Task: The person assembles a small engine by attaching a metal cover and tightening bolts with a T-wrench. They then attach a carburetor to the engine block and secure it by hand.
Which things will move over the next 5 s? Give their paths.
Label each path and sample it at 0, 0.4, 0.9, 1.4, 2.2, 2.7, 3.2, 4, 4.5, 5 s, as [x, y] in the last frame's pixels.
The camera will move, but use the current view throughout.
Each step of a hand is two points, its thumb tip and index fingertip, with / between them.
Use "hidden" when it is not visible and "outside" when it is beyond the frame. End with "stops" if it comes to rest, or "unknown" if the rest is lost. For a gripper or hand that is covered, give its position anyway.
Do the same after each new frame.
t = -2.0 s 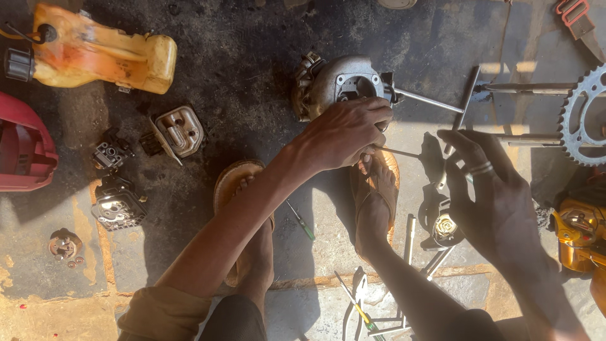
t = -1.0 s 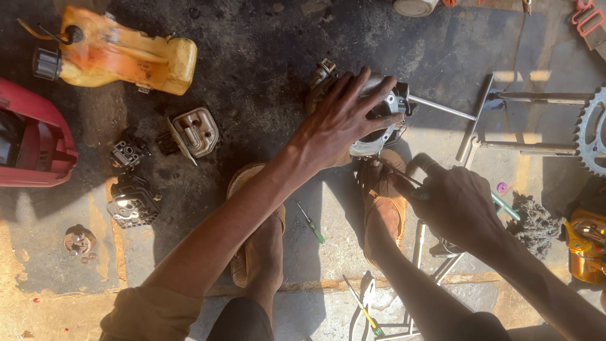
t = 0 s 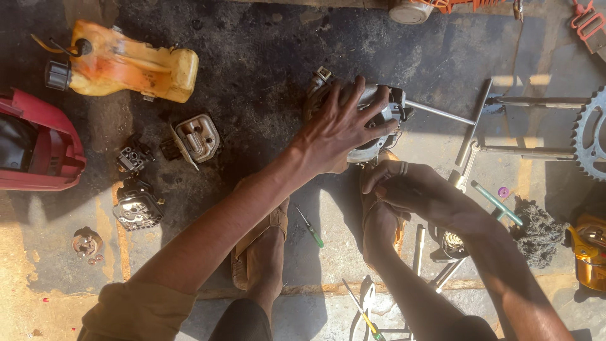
small metal engine block: [360, 117] [360, 117] [360, 119] [357, 120] [356, 121] [354, 119] [350, 118] [358, 127] [356, 129] [354, 135]
green-handled T-wrench driver: [398, 188] [398, 180] [396, 183] [397, 193] [389, 190] [389, 190] [384, 195] [364, 195] [373, 191] [432, 183]
left hand: [337, 135]/[398, 122] [336, 125]/[396, 111] [334, 148]/[396, 122] [332, 156]/[392, 124] [336, 125]/[396, 118] [328, 132]/[391, 115] [335, 127]/[389, 112] [372, 144]/[370, 91] [367, 146]/[361, 97] [366, 155]/[356, 107]
right hand: [377, 188]/[372, 192] [399, 173]/[403, 169] [394, 172]/[400, 157] [386, 218]/[389, 167] [416, 221]/[414, 216] [403, 221]/[401, 216] [392, 218]/[393, 219] [379, 213]/[385, 211] [394, 217]/[404, 208] [438, 186]/[422, 179]

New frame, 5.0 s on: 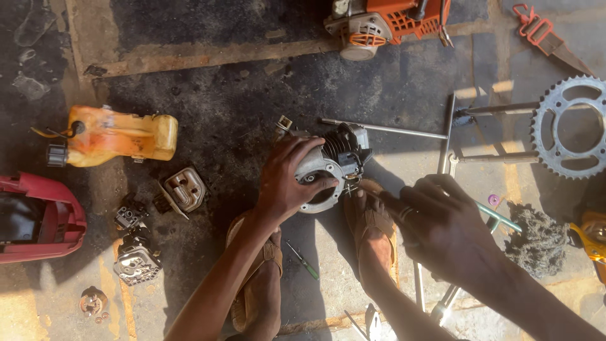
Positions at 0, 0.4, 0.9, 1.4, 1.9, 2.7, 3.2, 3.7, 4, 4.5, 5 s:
small metal engine block: [322, 166] [320, 165] [316, 166] [318, 164] [317, 158] [318, 159] [317, 161] [312, 159] [309, 147] [304, 152] [302, 152]
green-handled T-wrench driver: [390, 204] [366, 189] [365, 184] [357, 178] [336, 188] [341, 174] [345, 172] [358, 147] [331, 175] [307, 159] [302, 163]
left hand: [337, 183]/[319, 141] [335, 186]/[318, 143] [335, 186]/[317, 143] [335, 186]/[317, 142] [339, 182]/[323, 133] [327, 164]/[328, 131] [335, 166]/[327, 118] [289, 195]/[272, 159] [285, 181]/[276, 160] [282, 175]/[277, 154] [282, 175]/[278, 157]
right hand: [396, 205]/[380, 201] [364, 200]/[355, 169] [364, 178]/[351, 164] [356, 204]/[347, 165] [320, 199]/[314, 208] [327, 188]/[324, 198] [324, 190]/[320, 198] [333, 168]/[323, 171] [314, 185]/[306, 182] [297, 163]/[294, 162] [298, 161]/[297, 162]

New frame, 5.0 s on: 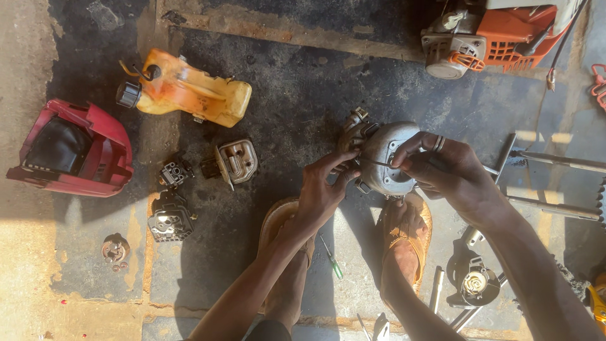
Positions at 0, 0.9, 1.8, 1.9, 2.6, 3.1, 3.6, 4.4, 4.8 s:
small metal engine block: [384, 155] [375, 166] [386, 170] [393, 168] [407, 182] [389, 182] [382, 189] [361, 175] [359, 167]
green-handled T-wrench driver: [405, 168] [398, 165] [427, 175] [464, 175] [438, 234] hidden hidden hidden hidden
left hand: [358, 173]/[357, 154] [380, 217]/[352, 147] [382, 208]/[359, 143] [378, 210]/[357, 140] [395, 185]/[422, 149] [381, 226]/[394, 160] [346, 224]/[344, 173] [377, 231]/[356, 202] [279, 180]/[266, 162]
right hand: [404, 165]/[397, 165] [382, 153]/[385, 173] [411, 162]/[400, 173] [451, 179]/[442, 175] [433, 218]/[435, 204] [431, 178]/[413, 168] [413, 183]/[414, 163] [370, 146]/[365, 120] [411, 175]/[415, 150]

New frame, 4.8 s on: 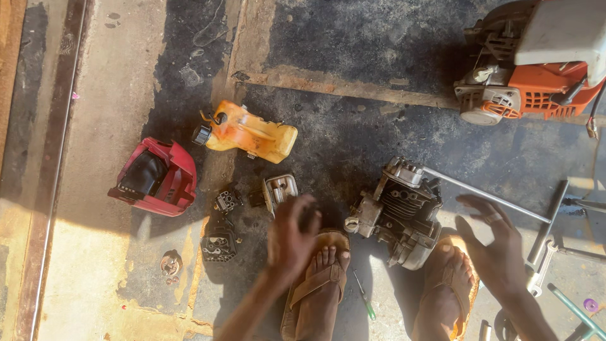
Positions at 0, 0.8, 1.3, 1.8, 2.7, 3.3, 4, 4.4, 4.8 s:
metal muffler cover: [280, 192] [309, 204] [381, 232] [387, 246] [382, 213] stops
left hand: [323, 217]/[313, 199] [319, 238]/[302, 174] [392, 267]/[378, 210] [374, 248]/[378, 218] [373, 209]/[379, 197] [374, 214]/[376, 188] [372, 220]/[376, 191] [380, 222]/[388, 200] [373, 218]/[377, 189]
right hand: [455, 222]/[459, 198] [418, 262]/[416, 238] [392, 238]/[391, 214] [404, 246]/[401, 220] [398, 210]/[405, 204] [394, 212]/[402, 199] [391, 223]/[409, 207] [400, 241]/[415, 220] [412, 247]/[430, 227]

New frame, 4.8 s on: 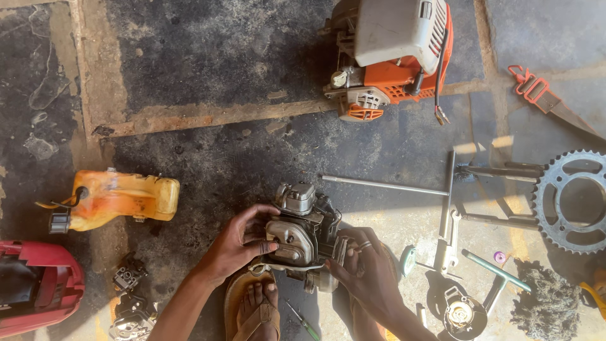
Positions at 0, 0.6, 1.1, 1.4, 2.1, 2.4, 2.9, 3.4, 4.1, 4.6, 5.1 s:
small metal engine block: [305, 235] [309, 238] [313, 243] [315, 241] [323, 239] [321, 237] [315, 234] [308, 240] stops
metal muffler cover: [290, 243] [288, 246] [288, 258] [286, 258] [294, 268] [295, 265] [295, 260] [294, 270] [289, 269] [286, 267] [289, 262]
left hand: [279, 251]/[279, 215] [275, 256]/[285, 220] [276, 267]/[286, 229] [273, 266]/[287, 229] [280, 276]/[294, 244] [285, 272]/[294, 239] [287, 270]/[294, 239] [287, 272]/[293, 242] [267, 271]/[286, 240] [276, 268]/[288, 239] [280, 272]/[289, 237]
right hand: [327, 264]/[341, 236] [320, 293]/[340, 224] [320, 311]/[340, 244] [326, 302]/[338, 252] [314, 297]/[319, 249] [318, 282]/[332, 254] [298, 270]/[316, 239] [297, 270]/[310, 256] [292, 286]/[313, 265] [291, 284]/[309, 256] [293, 277]/[316, 252]

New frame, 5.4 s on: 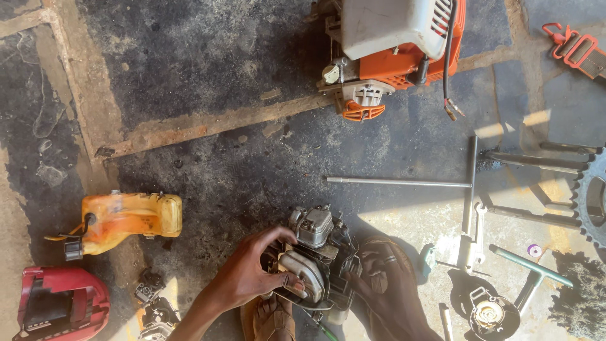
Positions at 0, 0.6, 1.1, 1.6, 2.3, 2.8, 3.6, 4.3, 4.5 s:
small metal engine block: [317, 258] [320, 260] [331, 254] [343, 255] [343, 262] [335, 275] [304, 280] stops
metal muffler cover: [300, 277] [303, 278] [323, 270] [343, 272] [348, 275] [349, 284] [308, 307] [320, 323] [327, 334]
left hand: [295, 282]/[294, 248] [305, 289]/[300, 249] [331, 281]/[312, 250] [351, 291]/[317, 247] [333, 313]/[316, 263] [332, 338]/[314, 282] [302, 322]/[301, 293] [314, 333]/[305, 301] outside/[303, 315]
right hand: [345, 282]/[359, 253] [325, 319]/[357, 235] [345, 311]/[363, 230] [362, 301]/[374, 225] [376, 301]/[376, 227] [386, 295]/[373, 234] [307, 321]/[308, 278] [323, 340]/[322, 303] outside/[340, 321]

